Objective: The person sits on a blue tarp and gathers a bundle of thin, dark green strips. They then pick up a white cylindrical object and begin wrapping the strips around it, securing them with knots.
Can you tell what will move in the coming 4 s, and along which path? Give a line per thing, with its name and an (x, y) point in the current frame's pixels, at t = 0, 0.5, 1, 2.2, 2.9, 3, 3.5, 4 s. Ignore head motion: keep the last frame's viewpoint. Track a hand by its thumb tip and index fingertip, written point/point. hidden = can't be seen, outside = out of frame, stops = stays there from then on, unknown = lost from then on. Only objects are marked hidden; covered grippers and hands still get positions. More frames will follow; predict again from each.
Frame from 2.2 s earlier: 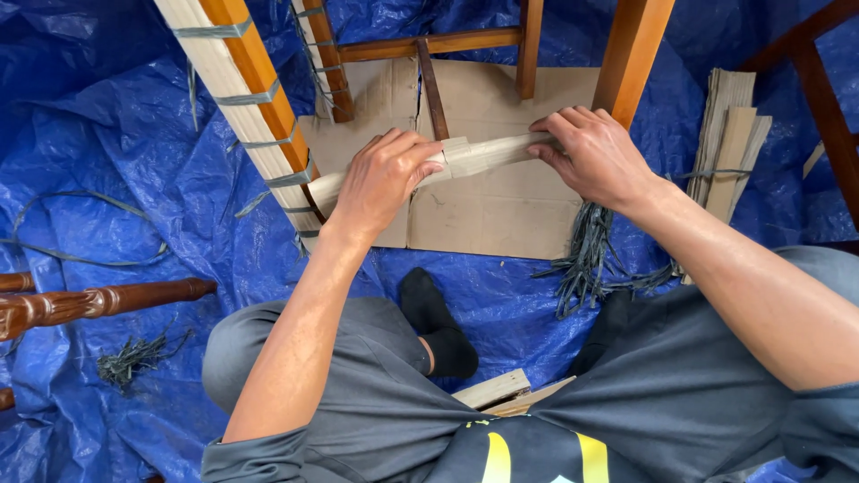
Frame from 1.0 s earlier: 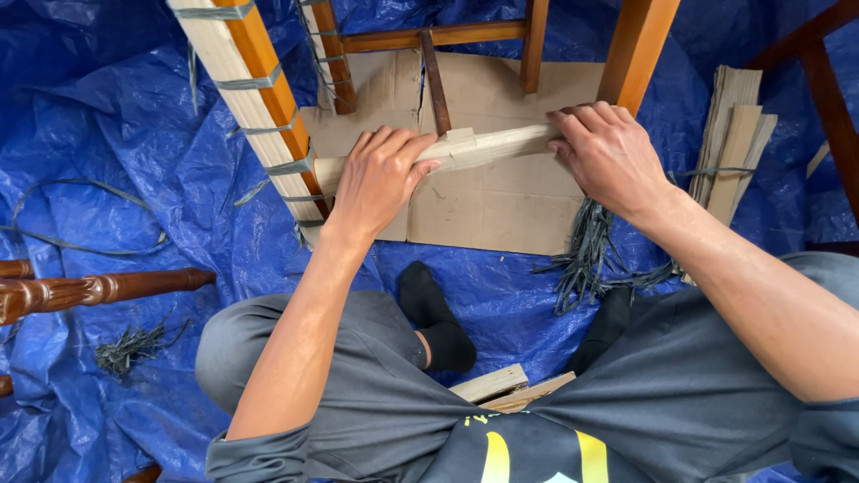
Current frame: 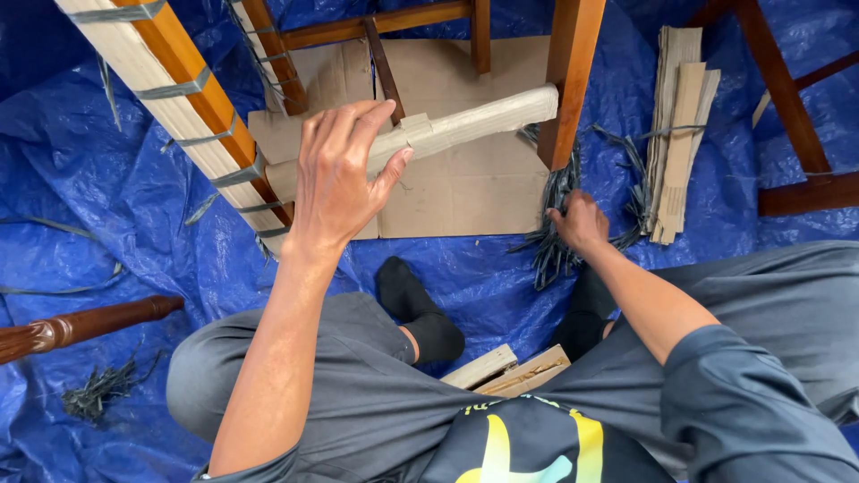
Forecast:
large bundle of dark green strips: (558, 212) (541, 216) (534, 223) (536, 194) (451, 178) (452, 179) (455, 190) (455, 190)
single dark green tying strip: hidden hidden hidden hidden hidden hidden (456, 170) (454, 150)
left hand: (406, 154)/(390, 105) (367, 163)/(346, 113) (352, 174)/(326, 131) (412, 165)/(411, 125) (416, 158)/(414, 118) (409, 160)/(407, 120) (334, 164)/(324, 128) (229, 333)/(210, 316)
right hand: (552, 210)/(573, 202) (537, 229)/(543, 213) (587, 164)/(598, 155) (525, 183)/(568, 170) (448, 206)/(460, 170) (455, 196)/(467, 170) (465, 184)/(466, 186) (482, 155)/(482, 165)

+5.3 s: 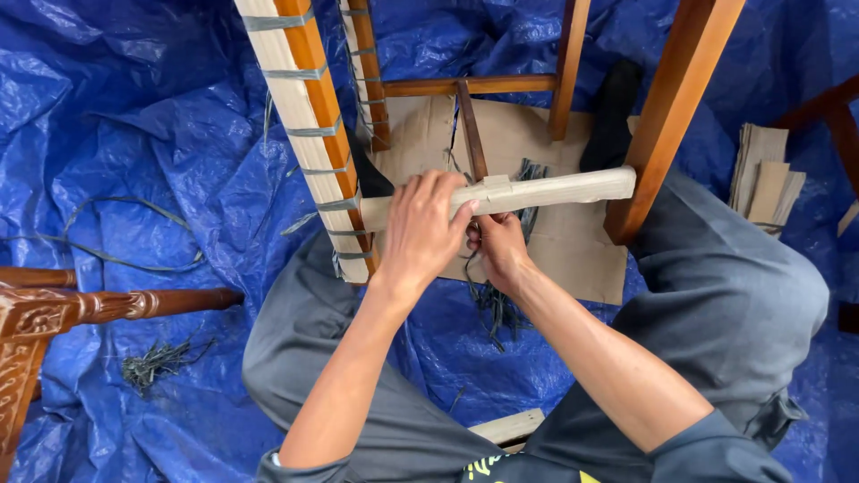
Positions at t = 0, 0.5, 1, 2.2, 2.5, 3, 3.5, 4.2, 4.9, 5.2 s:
single dark green tying strip: (474, 231) (474, 208) (479, 201) (469, 200) (474, 198) (478, 203) (475, 177) (474, 171) (477, 181) (474, 198)
left hand: (471, 204)/(464, 185) (484, 211)/(463, 189) (481, 183)/(473, 188) (466, 177)/(457, 186) (467, 175)/(460, 182) (472, 169)/(469, 170) (475, 180)/(465, 181) (467, 155)/(447, 142) (467, 192)/(464, 155) (472, 201)/(462, 171)
right hand: (474, 207)/(468, 214) (473, 213)/(472, 206) (475, 213)/(475, 211) (528, 204)/(508, 218) (463, 217)/(465, 200) (488, 246)/(490, 250) (494, 130)/(480, 155) (478, 193)/(465, 190) (484, 192)/(482, 196) (490, 200)/(480, 188)

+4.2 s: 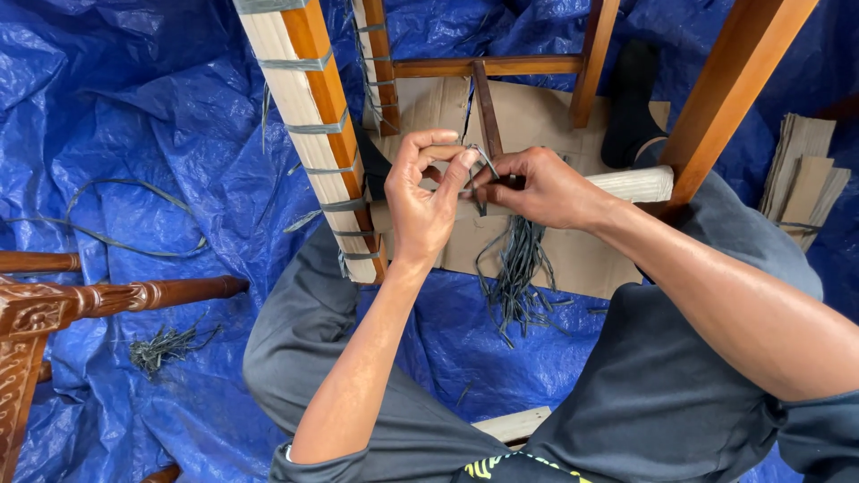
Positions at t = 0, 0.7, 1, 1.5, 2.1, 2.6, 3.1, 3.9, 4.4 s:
single dark green tying strip: (481, 172) (483, 183) (480, 201) (487, 202) (485, 193) stops
left hand: (473, 156)/(453, 141) (473, 195)/(470, 156) (478, 203)/(468, 172) (477, 198)/(474, 189) (478, 199)/(464, 190) (481, 242)/(477, 240) (479, 173)/(471, 172) (477, 194)/(466, 162) (472, 184)/(476, 175)
right hand: (484, 195)/(471, 191) (491, 194)/(488, 197) (497, 204)/(486, 191) (493, 198)/(487, 185) (497, 193)/(492, 178) (493, 160)/(499, 161) (484, 189)/(487, 185) (492, 194)/(486, 183) (488, 192)/(494, 177)

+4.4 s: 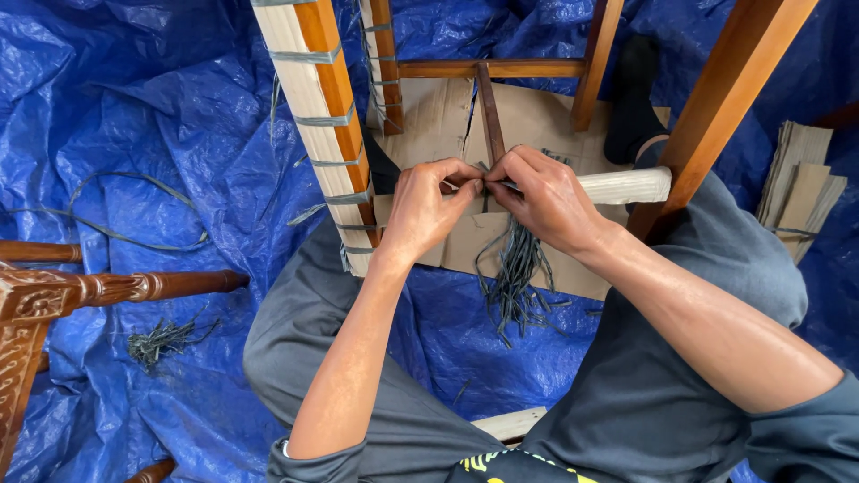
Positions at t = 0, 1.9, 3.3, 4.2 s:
single dark green tying strip: hidden (484, 271) (477, 302) (491, 300)
left hand: (476, 183)/(480, 174) (507, 302)/(503, 296) (474, 319)/(479, 315) (474, 297)/(479, 294)

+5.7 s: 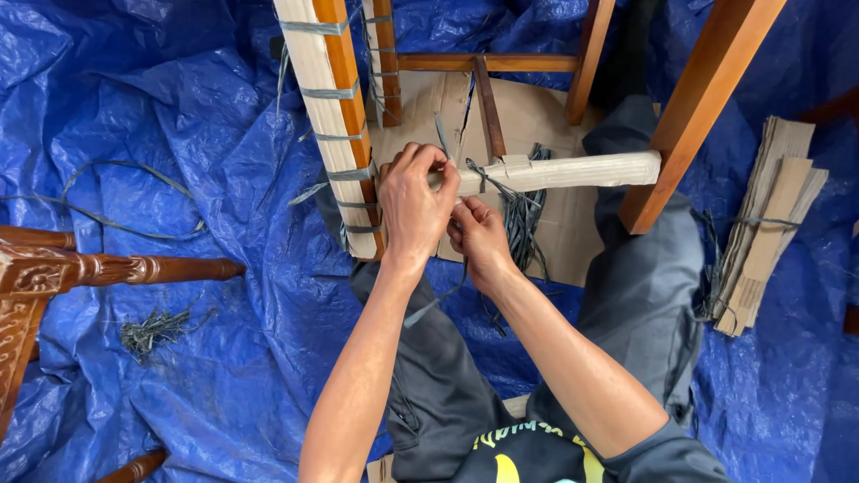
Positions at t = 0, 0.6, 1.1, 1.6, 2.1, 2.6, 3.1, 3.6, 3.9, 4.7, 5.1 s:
single dark green tying strip: (454, 188) (452, 190) (451, 173) (453, 162) (451, 169) (454, 184) (450, 182) (456, 157) (447, 170) stops
left hand: (450, 165)/(442, 167) (454, 172)/(447, 168) (444, 186)/(443, 172) (452, 164)/(446, 162) (451, 159)/(441, 161) (448, 154)/(444, 160) (450, 173)/(449, 164) stops
right hand: (455, 199)/(447, 206) (457, 214)/(447, 229) (468, 124)/(451, 146) (508, 86)/(478, 96) (451, 200)/(449, 187) (458, 204)/(453, 222) (461, 183)/(470, 191) (494, 126)/(466, 158) (515, 119)/(468, 146) (466, 170)/(455, 158) (454, 173)/(451, 163)

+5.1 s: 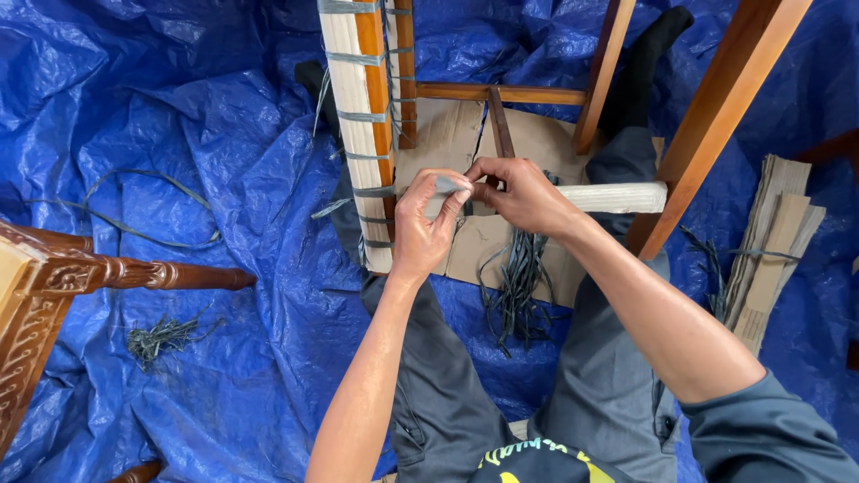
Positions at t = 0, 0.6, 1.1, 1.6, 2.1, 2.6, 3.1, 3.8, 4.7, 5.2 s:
left hand: (469, 191)/(465, 185) (452, 171)/(445, 170) (457, 188)/(448, 186) (464, 204)/(450, 172) (456, 202)/(444, 168) (457, 197)/(454, 192) (458, 221)/(451, 218) (460, 225)/(451, 225) (460, 192)/(450, 198) (464, 203)/(451, 201)
right hand: (469, 195)/(466, 186) (464, 198)/(465, 203) (469, 182)/(474, 198) (475, 189)/(478, 198) (480, 199)/(473, 188) (474, 185)/(475, 176) (474, 155)/(493, 165) (466, 173)/(475, 175) (465, 195)/(459, 194) (467, 186)/(469, 197)

